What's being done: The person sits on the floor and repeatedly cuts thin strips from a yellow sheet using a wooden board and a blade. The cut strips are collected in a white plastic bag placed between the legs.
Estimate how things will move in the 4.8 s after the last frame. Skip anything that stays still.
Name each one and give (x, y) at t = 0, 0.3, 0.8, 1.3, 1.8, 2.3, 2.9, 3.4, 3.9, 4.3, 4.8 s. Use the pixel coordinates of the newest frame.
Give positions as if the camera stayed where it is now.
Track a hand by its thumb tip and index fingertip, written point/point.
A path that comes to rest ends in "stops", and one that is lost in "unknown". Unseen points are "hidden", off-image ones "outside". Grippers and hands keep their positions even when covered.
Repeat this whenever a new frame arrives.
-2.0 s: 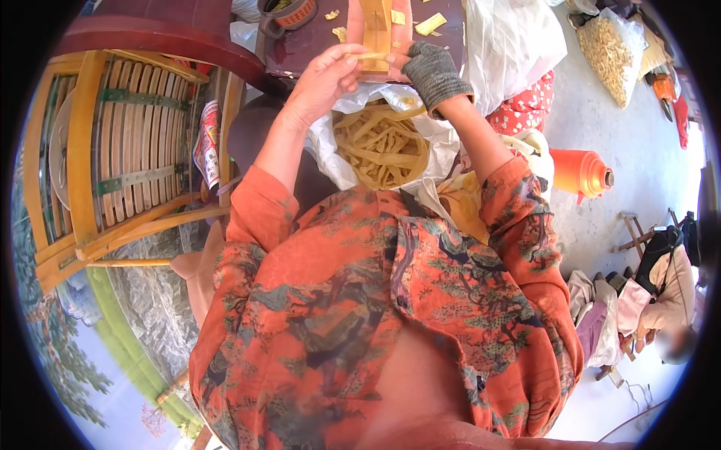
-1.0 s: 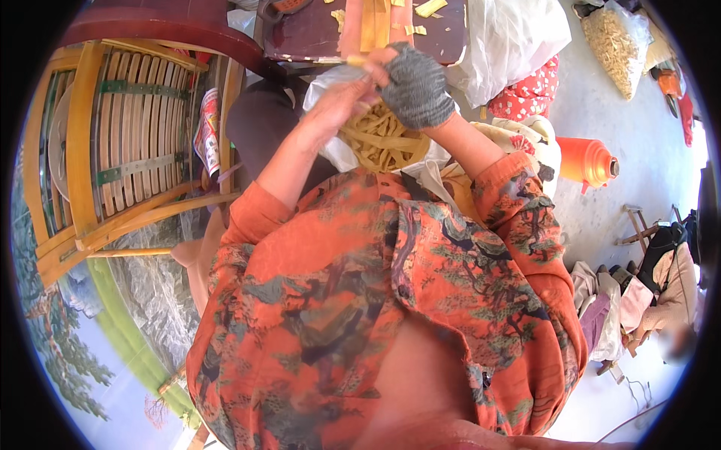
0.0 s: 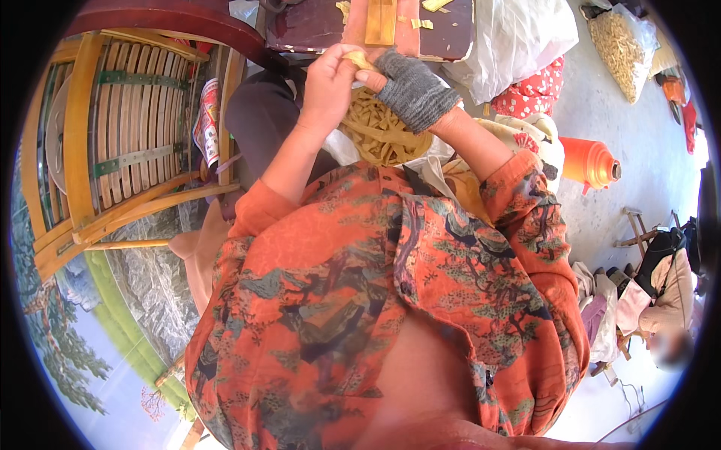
long yellow tofu-skin strip: (359, 60) (365, 53) (385, 47) (376, 72) (367, 47) (383, 10) (375, 37) (358, 76) (374, 69) (371, 63) (365, 60)
left hand: (354, 60)/(363, 52) (365, 52)/(375, 46) (369, 49)/(371, 41) (371, 77)/(382, 56) (363, 49)/(360, 45) (362, 12)/(362, 12) (371, 72)/(373, 68) (377, 80)/(394, 91) (381, 77)/(397, 76) (359, 65)/(371, 62) (359, 60)/(367, 55)
right hand: (363, 74)/(368, 65) (377, 58)/(376, 59) (412, 23)/(403, 43) (368, 68)/(381, 72) (371, 57)/(380, 56) (393, 15)/(403, 15) (383, 56)/(379, 42) (373, 91)/(368, 76) (374, 64)/(377, 64) (379, 51)/(381, 54) (374, 80)/(370, 58)

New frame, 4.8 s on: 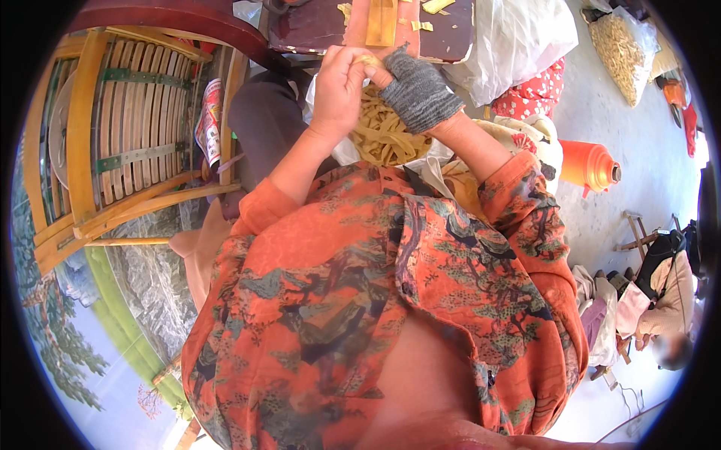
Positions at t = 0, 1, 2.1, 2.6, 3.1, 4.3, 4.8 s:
long yellow tofu-skin strip: (366, 61) (413, 65) (364, 57) (382, 10) (392, 23) (362, 64) (373, 50)
left hand: (361, 61)/(369, 56) (394, 77)/(397, 70) (358, 53)/(358, 49) (362, 12)/(364, 13) (364, 59)/(364, 54) (359, 67)/(367, 57) (367, 61)/(366, 53)
right hand: (374, 81)/(371, 59) (409, 22)/(417, 34) (368, 64)/(376, 70) (392, 13)/(399, 9) (398, 36)/(407, 34) (367, 79)/(370, 66) (381, 47)/(387, 70)

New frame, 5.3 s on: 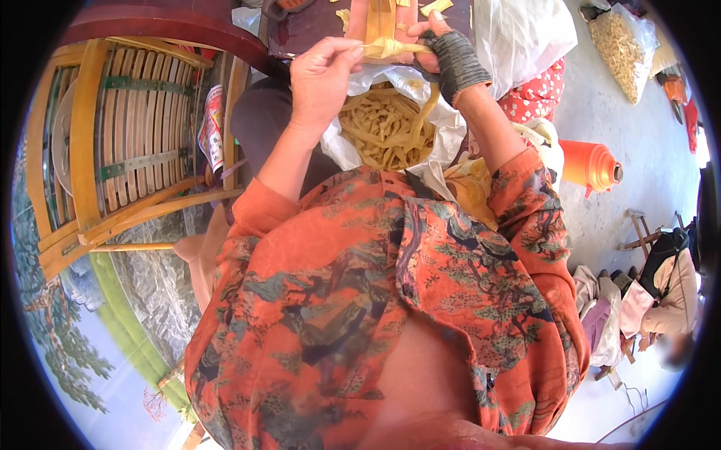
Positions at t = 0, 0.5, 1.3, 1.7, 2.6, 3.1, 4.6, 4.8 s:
long yellow tofu-skin strip: (389, 48) (373, 77) (380, 23) (397, 34) (412, 79) (382, 110) (363, 68) (370, 63)
left hand: (359, 51)/(363, 46) (363, 85)/(370, 69) (360, 24)/(363, 18) (362, 34)/(355, 28) (357, 84)/(365, 98) (312, 77)/(338, 67) (363, 67)/(365, 56) (367, 63)/(364, 50)
right hand: (417, 22)/(407, 42) (368, 83)/(380, 85) (393, 29)/(405, 29) (397, 33)/(406, 33) (507, 5)/(498, 14) (435, 23)/(427, 41) (373, 88)/(378, 70) (379, 70)/(379, 62)

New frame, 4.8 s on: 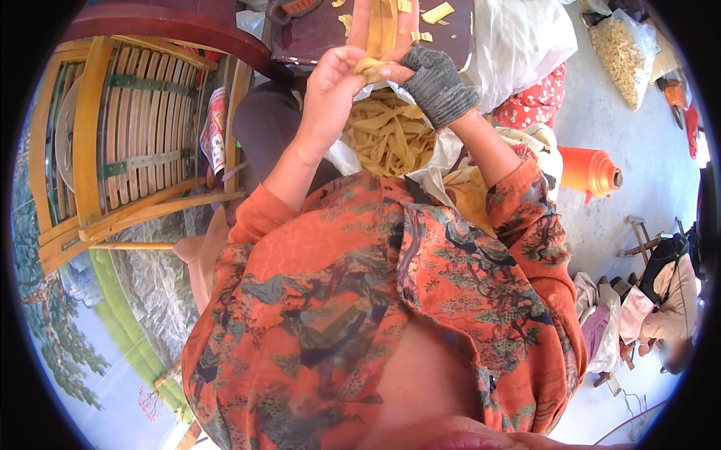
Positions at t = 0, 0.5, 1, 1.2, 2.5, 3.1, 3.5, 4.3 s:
long yellow tofu-skin strip: (370, 69) (379, 60) (375, 75) (379, 85) (403, 39) (358, 95) (379, 76) (370, 70)
left hand: (367, 69)/(364, 56) (367, 65)/(368, 65) (363, 79)/(365, 55) (366, 96)/(373, 86) (367, 37)/(365, 33) (370, 75)/(383, 78) (367, 89)/(377, 85) (364, 65)/(371, 62)
right hand: (379, 75)/(379, 67) (388, 59)/(384, 71) (390, 72)/(398, 75) (375, 90)/(386, 88) (395, 50)/(407, 43) (365, 103)/(361, 93) (379, 65)/(383, 75) (381, 73)/(376, 71)

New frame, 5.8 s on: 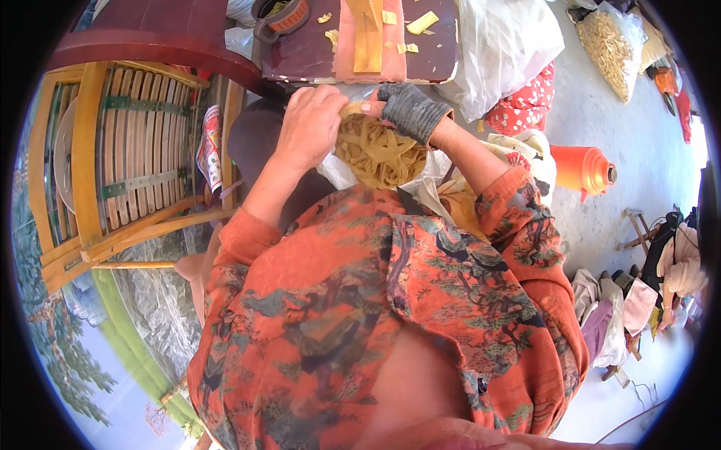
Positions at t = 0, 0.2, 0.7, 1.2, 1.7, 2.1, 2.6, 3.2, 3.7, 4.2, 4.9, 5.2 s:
long yellow tofu-skin strip: (353, 108) (357, 103) (356, 119) (352, 94) (368, 45) (386, 55) (339, 129) (363, 99) (365, 84) (364, 76) (365, 106) (347, 109)
left hand: (334, 112)/(345, 97) (345, 108)/(355, 98) (342, 124)/(344, 126) (339, 100)/(333, 96) (348, 46)/(349, 42) (354, 50)/(353, 48) (357, 101)/(374, 100) (352, 95)/(355, 81) (350, 87)/(363, 85) (355, 83)/(359, 76) (357, 120)/(357, 112) (345, 92)/(332, 97)
right hand: (361, 109)/(380, 114) (362, 108)/(379, 108) (366, 119)/(379, 112) (362, 103)/(373, 99) (376, 53)/(384, 47) (380, 57)/(389, 51) (356, 135)/(344, 121) (369, 83)/(362, 100) (366, 93)/(368, 85) (372, 77)/(373, 84) (364, 122)/(377, 112) (350, 119)/(362, 108)

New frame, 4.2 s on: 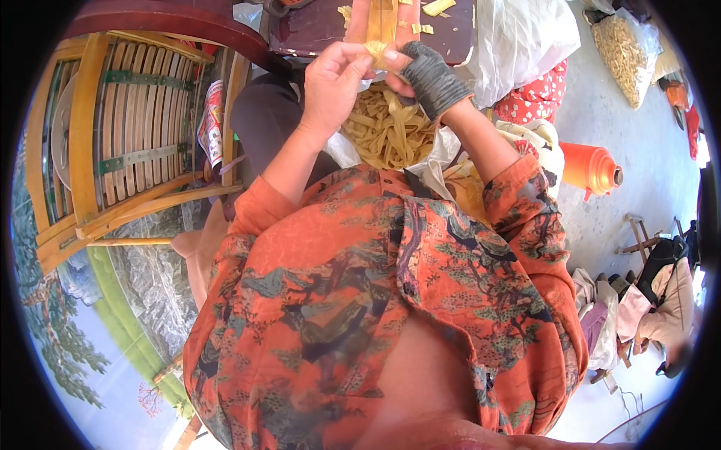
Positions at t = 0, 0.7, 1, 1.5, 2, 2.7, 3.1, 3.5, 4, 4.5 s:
long yellow tofu-skin strip: (376, 52) (374, 84) (357, 85) (378, 23) (398, 32) (370, 75) (374, 82) (365, 59) (370, 52) (375, 55)
left hand: (367, 58)/(371, 51) (365, 97)/(367, 89) (355, 69)/(341, 73) (362, 25)/(366, 20) (358, 40)/(355, 36) (383, 79)/(390, 74) (352, 68)/(367, 54) (363, 61)/(379, 58) (361, 57)/(367, 51) (341, 56)/(338, 39)
right hand: (385, 53)/(385, 61) (373, 99)/(387, 90) (360, 94)/(372, 85) (391, 31)/(401, 27) (400, 31)/(408, 33) (371, 70)/(369, 75) (375, 59)/(370, 82) (371, 74)/(375, 63) (375, 64)/(378, 69) (405, 63)/(415, 67)

